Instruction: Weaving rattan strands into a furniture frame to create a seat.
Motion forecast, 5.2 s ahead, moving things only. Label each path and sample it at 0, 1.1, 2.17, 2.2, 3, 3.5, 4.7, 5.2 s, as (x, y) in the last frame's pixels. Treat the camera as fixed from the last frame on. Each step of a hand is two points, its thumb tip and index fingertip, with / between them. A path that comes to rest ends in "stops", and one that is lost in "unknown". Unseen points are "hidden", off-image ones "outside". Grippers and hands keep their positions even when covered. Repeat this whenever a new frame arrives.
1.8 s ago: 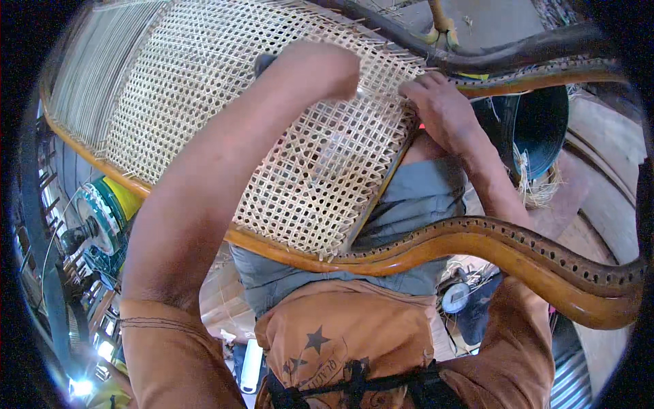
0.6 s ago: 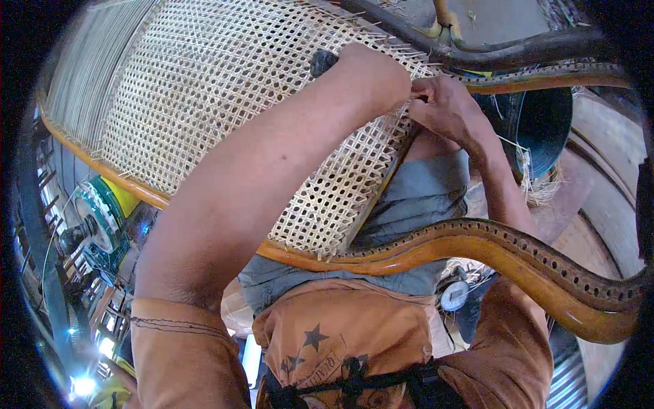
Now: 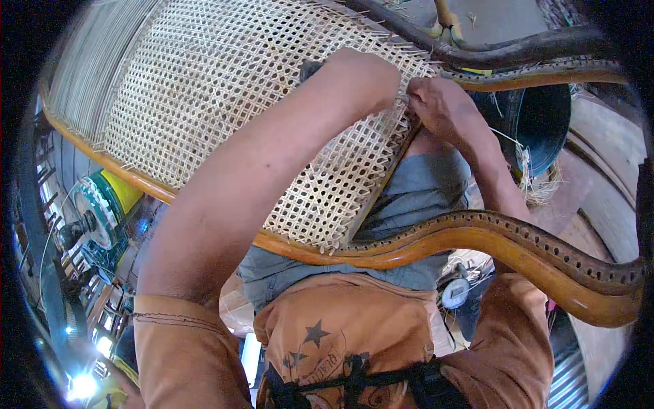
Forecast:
small knife with dark handle: (339, 80) (343, 101) (215, 139) (212, 141) (175, 173) (284, 102) (298, 128) (411, 75)
long thin rattan strand: (404, 96) (425, 94) (257, 130) (255, 131) (219, 151) (440, 92) (348, 111) (352, 96)
left hand: (378, 97)/(368, 88) (374, 90)/(383, 96) (222, 150)/(216, 153) (215, 153)/(209, 157) (183, 178)/(171, 184) (296, 98)/(285, 83) (315, 123)/(287, 134) (423, 85)/(411, 85)
right hand: (410, 96)/(411, 90) (434, 90)/(444, 91) (440, 87)/(447, 87) (438, 87)/(445, 87) (432, 91)/(428, 83) (459, 92)/(460, 86) (430, 94)/(428, 88) (467, 178)/(466, 174)

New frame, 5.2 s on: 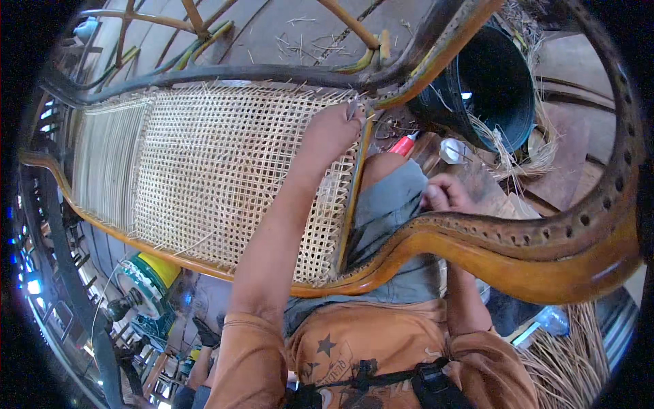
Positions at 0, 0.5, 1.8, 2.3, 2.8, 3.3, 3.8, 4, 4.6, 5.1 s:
small knife with dark handle: (348, 116) (327, 138) (319, 139) (316, 140) (317, 139) (309, 143) (295, 134) (343, 123) (302, 133) (272, 154)
long thin rattan strand: (307, 153) (348, 126) (352, 131) (354, 127) (357, 127) (350, 131) (367, 127) (376, 132) (317, 133) (332, 146)
left hand: (359, 120)/(354, 123) (357, 128)/(347, 135) (332, 143)/(313, 147) (323, 148)/(315, 153) (322, 151)/(313, 156) (313, 154)/(301, 159) (309, 149)/(297, 152) (354, 136)/(342, 142) (298, 139)/(290, 138) (296, 148)/(296, 144)
right hand: (429, 185)/(428, 182) (414, 185)/(415, 179) (373, 121)/(368, 114) (370, 114)/(373, 113) (372, 116)/(378, 114) (357, 107)/(372, 108) (397, 102)/(395, 114) (391, 124)/(399, 124) (326, 129)/(332, 121) (349, 140)/(357, 138)

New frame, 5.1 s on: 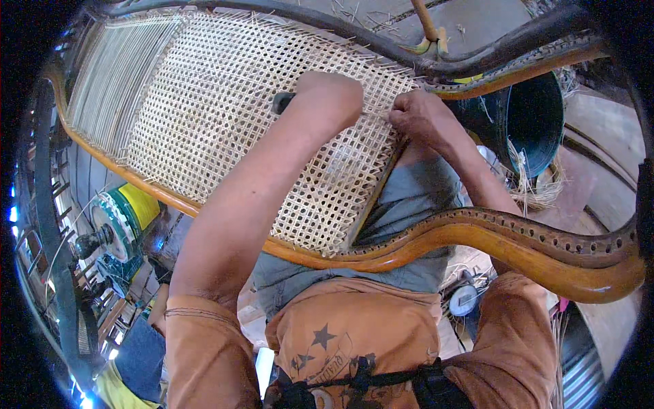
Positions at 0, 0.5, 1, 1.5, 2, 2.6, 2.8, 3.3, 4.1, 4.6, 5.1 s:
small knife with dark handle: (312, 104) (331, 93) (282, 106) (312, 104) (314, 100) (284, 120) (323, 116) (350, 104) (333, 120) (329, 122) (213, 158)
long thin rattan strand: (376, 116) (388, 115) (377, 104) (373, 117) (371, 115) (365, 114) (372, 132) (400, 131) (409, 122) (427, 114) (375, 116)
left hand: (342, 105)/(339, 103) (358, 106)/(358, 106) (335, 115)/(316, 105) (343, 109)/(338, 110) (347, 113)/(343, 108) (319, 116)/(310, 113) (339, 122)/(315, 124) (350, 120)/(342, 125) (356, 119)/(345, 126) (353, 113)/(343, 125) (213, 164)/(207, 161)
right hand: (395, 115)/(401, 116) (403, 120)/(407, 119) (392, 94)/(395, 87) (380, 115)/(383, 111) (374, 121)/(374, 112) (384, 113)/(383, 100) (388, 135)/(405, 126) (423, 153)/(423, 149) (450, 127)/(452, 143) (475, 113)/(473, 128) (397, 119)/(386, 104)

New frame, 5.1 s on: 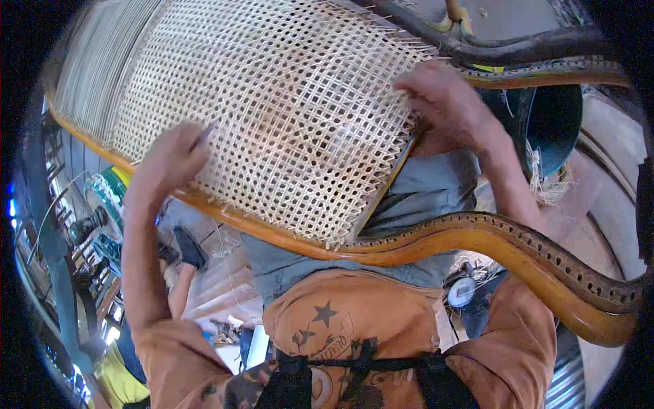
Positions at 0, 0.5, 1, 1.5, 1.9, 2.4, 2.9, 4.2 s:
small knife with dark handle: (199, 141) (155, 198) (95, 294) (370, 87) (350, 81) (267, 214) (318, 281) (254, 203)
long thin rattan strand: (388, 96) (182, 178) (147, 226) (419, 103) (377, 101) (483, 88) hidden hidden
round gray metal disc: (461, 292) (461, 292) (461, 292) (461, 292) (461, 292) (461, 292) (462, 289) (279, 156)
left hand: (200, 149)/(193, 145) (163, 195)/(161, 188) (107, 259)/(109, 256) (379, 98)/(359, 102) (366, 92)/(348, 96) (310, 169)/(297, 177) (362, 256)/(352, 255) (268, 157)/(260, 138)
right hand: (414, 101)/(402, 83) (406, 97)/(396, 84) (352, 75)/(347, 69) (454, 102)/(465, 109) (396, 101)/(397, 96) (531, 210)/(533, 200) (462, 281)/(473, 274) (467, 133)/(466, 127)

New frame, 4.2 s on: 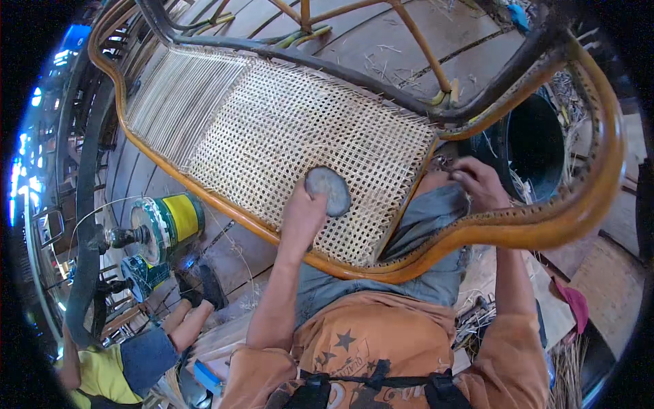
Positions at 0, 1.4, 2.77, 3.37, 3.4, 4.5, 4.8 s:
small knife with dark handle: (305, 227) (387, 180) (338, 295) (359, 150) (359, 150) (350, 144) (359, 142)
long thin rattan strand: hidden (476, 173) (422, 103) (385, 154) (386, 155) (394, 160) (399, 160)
round gray metal disc: (328, 191) (575, 188) hidden hidden hidden hidden hidden
left hand: (320, 193)/(315, 182) (418, 160)/(411, 170) (347, 273)/(354, 278) (365, 155)/(358, 160) (363, 154)/(358, 158) (371, 152)/(373, 148) (376, 155)/(379, 147)
right hand: (458, 176)/(457, 172) (564, 202)/(564, 196) (448, 76)/(431, 69) (397, 153)/(404, 153) (398, 155)/(404, 154) (404, 156)/(410, 155) (408, 159)/(413, 161)

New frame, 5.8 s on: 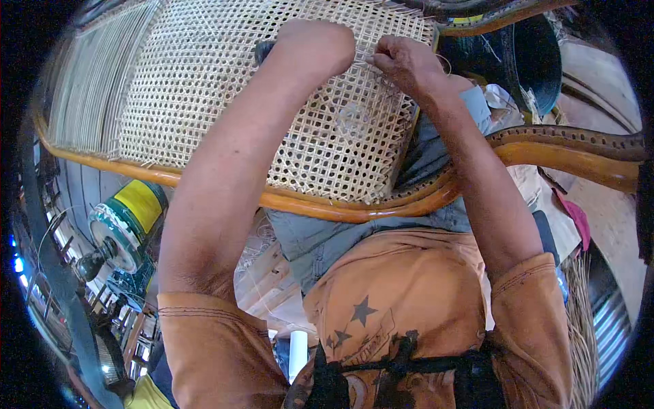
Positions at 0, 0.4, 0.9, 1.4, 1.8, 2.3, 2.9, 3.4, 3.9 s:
small knife with dark handle: (291, 54) (319, 45) (280, 52) (249, 69) (295, 55) (278, 59) (258, 76) (292, 65) (270, 64)
long thin rattan strand: (365, 59) (378, 56) (351, 62) (321, 62) (362, 67) (349, 67) (335, 73) (353, 66) (338, 69)
left hand: (332, 57)/(327, 51) (346, 61)/(344, 56) (329, 62)/(318, 53) (298, 69)/(288, 65) (326, 65)/(326, 58) (323, 63)/(319, 57) (300, 72)/(292, 69) (323, 70)/(323, 68) (304, 72)/(303, 67)
right hand: (371, 57)/(382, 53) (377, 57)/(383, 54) (371, 60)/(363, 51) (351, 54)/(353, 46) (365, 65)/(373, 60) (357, 57)/(365, 53) (350, 70)/(360, 70) (354, 72)/(361, 63) (350, 62)/(351, 54)

